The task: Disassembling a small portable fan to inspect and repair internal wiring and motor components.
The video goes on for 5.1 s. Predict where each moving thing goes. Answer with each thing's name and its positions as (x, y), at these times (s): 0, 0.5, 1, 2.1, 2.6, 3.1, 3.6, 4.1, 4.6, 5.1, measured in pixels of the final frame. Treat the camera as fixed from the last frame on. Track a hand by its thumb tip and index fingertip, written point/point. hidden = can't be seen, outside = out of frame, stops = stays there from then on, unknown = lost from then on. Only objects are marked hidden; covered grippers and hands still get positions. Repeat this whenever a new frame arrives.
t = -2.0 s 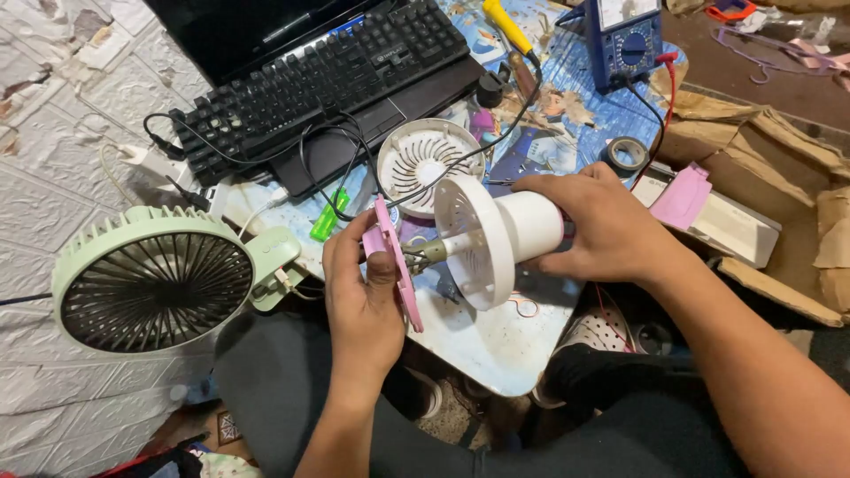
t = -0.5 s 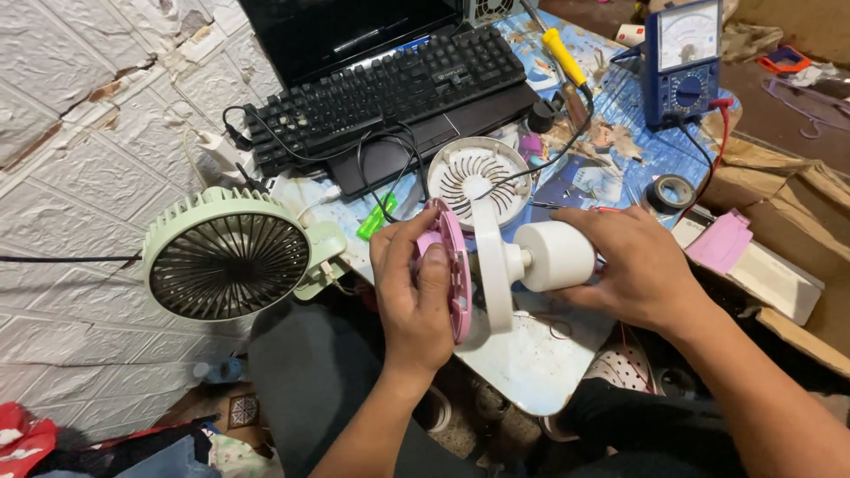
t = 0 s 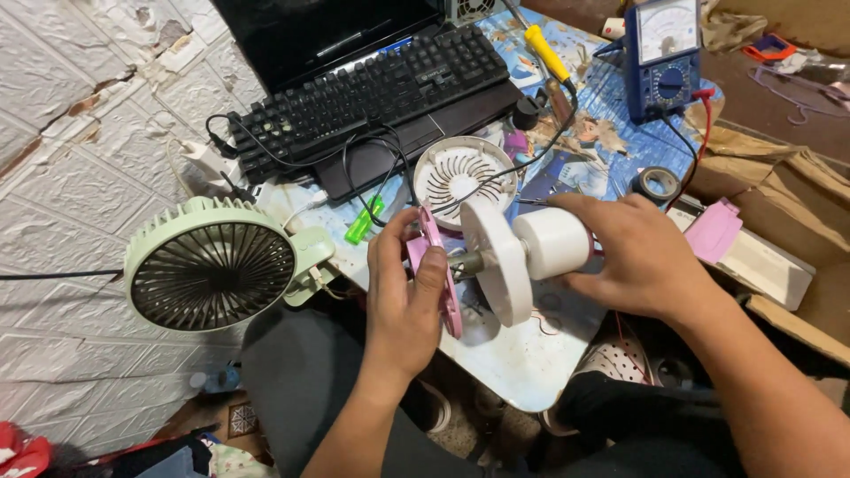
pink and white portable fan: (494, 260) (503, 255) (517, 251) (491, 252) (497, 252) (499, 252) (503, 252) (527, 229) (530, 229) (543, 246)
left hand: (431, 252)/(416, 216) (453, 229)/(462, 234) (522, 250)/(491, 249) (492, 261)/(480, 252) (506, 266)/(484, 254) (509, 267)/(479, 253) (513, 268)/(503, 261) (525, 240)/(521, 246) (530, 239)/(531, 242) (543, 244)/(526, 244)
right hand: (564, 279)/(547, 205) (565, 262)/(547, 195) (560, 255)/(544, 175) (609, 197)/(587, 208) (600, 201)/(590, 202) (601, 196)/(592, 201) (604, 190)/(598, 192) (545, 284)/(568, 216) (578, 250)/(580, 214) (592, 271)/(576, 193)

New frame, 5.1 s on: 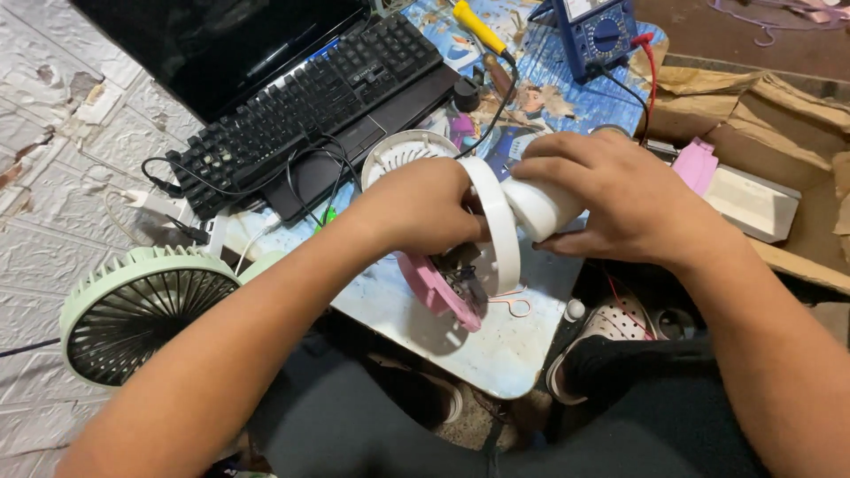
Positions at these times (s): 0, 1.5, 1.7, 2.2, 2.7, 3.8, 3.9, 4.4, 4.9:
pink and white portable fan: (491, 232) (470, 251) (489, 234) (502, 241) (480, 253) (466, 280) (469, 279) (490, 266) (464, 275)
left hand: (488, 231)/(474, 233) (459, 331)/(428, 186) (459, 316)/(473, 138) (480, 322)/(461, 156) (462, 343)/(435, 221) (463, 365)/(437, 230) (463, 360)/(440, 226) (460, 351)/(442, 217) (446, 369)/(421, 227)
right hand: (549, 247)/(514, 173) (513, 280)/(498, 195) (517, 283)/(502, 154) (503, 297)/(503, 150) (531, 294)/(506, 185) (513, 287)/(482, 203) (504, 299)/(477, 203) (525, 332)/(527, 229) (508, 310)/(485, 246)

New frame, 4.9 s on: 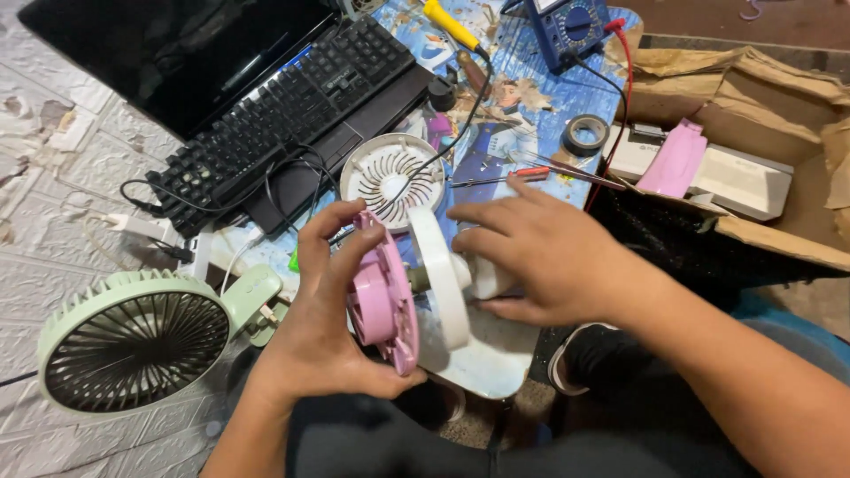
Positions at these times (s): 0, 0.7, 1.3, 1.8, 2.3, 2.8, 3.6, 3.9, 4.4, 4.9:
pink and white portable fan: (436, 279) (438, 290) (440, 308) (438, 310) (438, 313) (436, 327) (431, 333) (427, 334) (444, 323) (456, 353)
left hand: (422, 374)/(381, 236) (357, 407)/(358, 257) (369, 369)/(355, 304) (375, 369)/(366, 304) (376, 370)/(367, 306) (360, 412)/(362, 328) (368, 407)/(365, 341) (363, 407)/(363, 337) (368, 451)/(332, 336) (423, 345)/(433, 364)
right hand: (486, 309)/(457, 248) (464, 308)/(457, 240) (468, 328)/(467, 256) (464, 316)/(462, 265) (458, 325)/(465, 269) (447, 330)/(452, 271) (454, 339)/(463, 282) (454, 345)/(465, 284) (479, 324)/(464, 267) (479, 351)/(451, 307)

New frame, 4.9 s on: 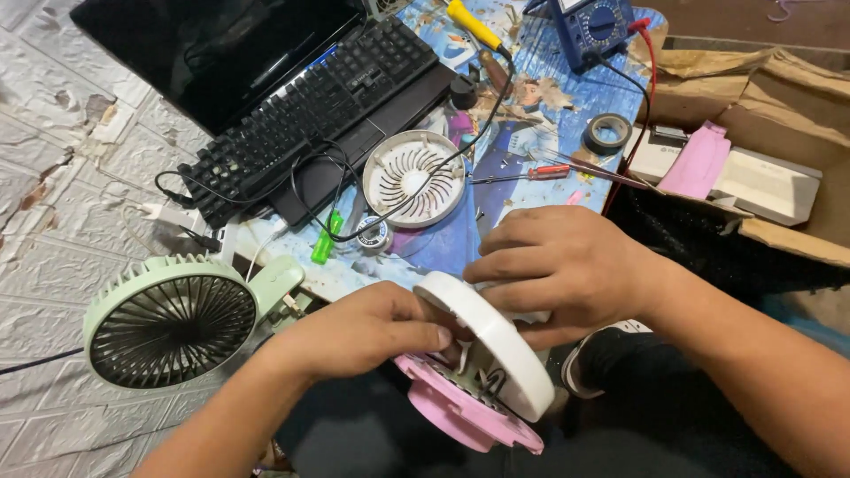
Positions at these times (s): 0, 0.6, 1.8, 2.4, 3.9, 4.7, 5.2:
pink and white portable fan: (481, 348) (474, 325) (478, 305) (478, 306) (475, 317) (365, 209) (365, 178)
left hand: (447, 340)/(456, 359) (492, 334)/(521, 319) (476, 326)/(510, 293) (482, 332)/(511, 300) (475, 302)/(530, 305) (357, 201)/(404, 217) (353, 171)/(402, 171)
right hand: (506, 345)/(478, 303) (508, 303)/(463, 271) (541, 326)/(551, 308) (529, 326)/(543, 309) (598, 229)/(572, 210) (552, 249)/(545, 242) (517, 281)/(514, 268)

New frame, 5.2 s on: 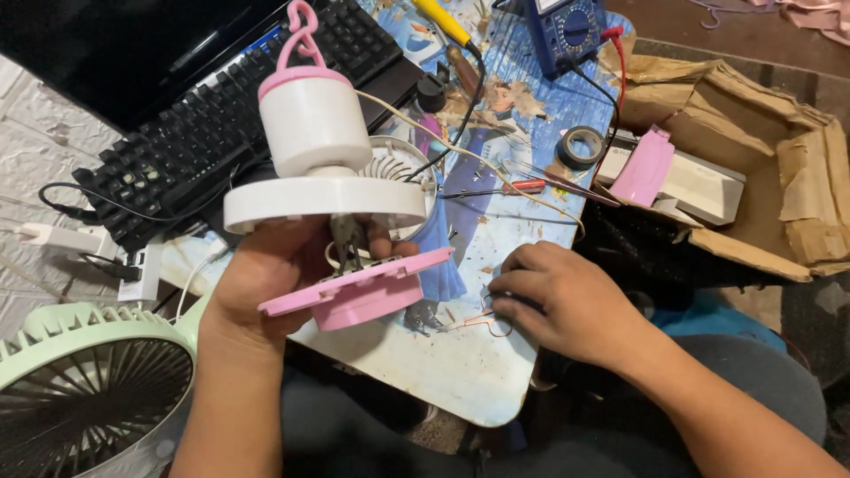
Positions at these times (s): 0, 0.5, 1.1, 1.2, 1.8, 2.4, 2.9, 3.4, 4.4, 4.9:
pink and white portable fan: (327, 206) (305, 175) (298, 169) (297, 166) (306, 164) (319, 165) (335, 170) (333, 171) (336, 156) (337, 115)
round white fan grille cover: (396, 167) (396, 167) (396, 167) (396, 167) (396, 167) hidden hidden hidden hidden (404, 227)
left hand: (314, 201)/(370, 194) (292, 174)/(334, 158) (292, 175)/(316, 156) (288, 166)/(315, 157) (301, 159)/(323, 158) (315, 164)/(336, 147) (326, 169)/(350, 153) (327, 171)/(345, 167) (332, 149)/(355, 133) (325, 109)/(357, 97)
right hand: (494, 307)/(490, 291) (496, 188)/(471, 162) (474, 196)/(472, 185) (476, 207)/(476, 199) (455, 200)/(437, 188) (448, 178)/(421, 169) (486, 198)/(477, 193) (478, 189)/(454, 181) (494, 221)/(491, 208) (432, 225)/(417, 211)

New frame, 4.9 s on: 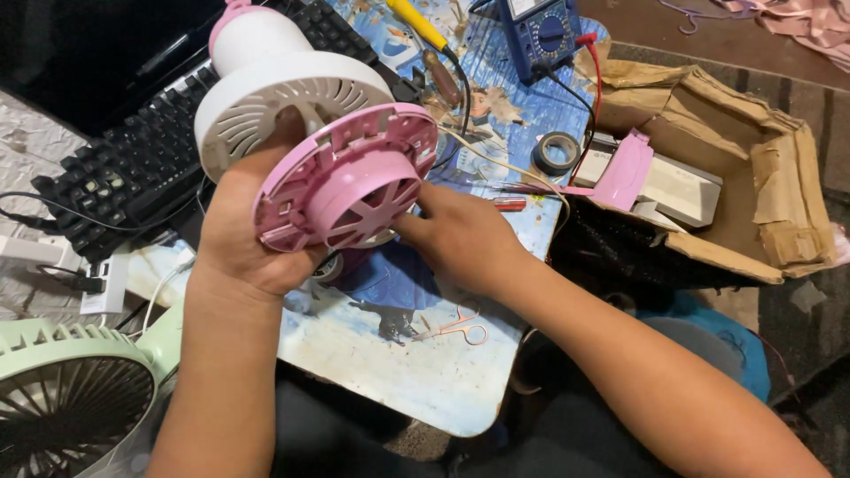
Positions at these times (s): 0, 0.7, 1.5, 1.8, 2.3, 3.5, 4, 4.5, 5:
pink and white portable fan: (305, 122) (312, 123) (386, 73) (363, 60) (329, 72) (300, 86) (299, 89) (389, 185) (410, 193)
round white fan grille cover: (376, 236) hidden hidden (386, 153) (372, 166) stops
left hand: (292, 116)/(326, 103) (300, 117)/(325, 88) (359, 21)/(395, 16) outside (301, 0)/(339, 19) (280, 38)/(322, 44) (266, 58)/(310, 54) (405, 171)/(420, 153) (443, 210)/(450, 181)
right hand: (410, 232)/(394, 218) (440, 156)/(402, 135) (465, 130)/(477, 134) (444, 141)/(426, 131) (443, 174)/(427, 169) (458, 185)/(448, 172) (470, 162)/(463, 152) (471, 213)/(465, 211) (478, 210)/(468, 200)

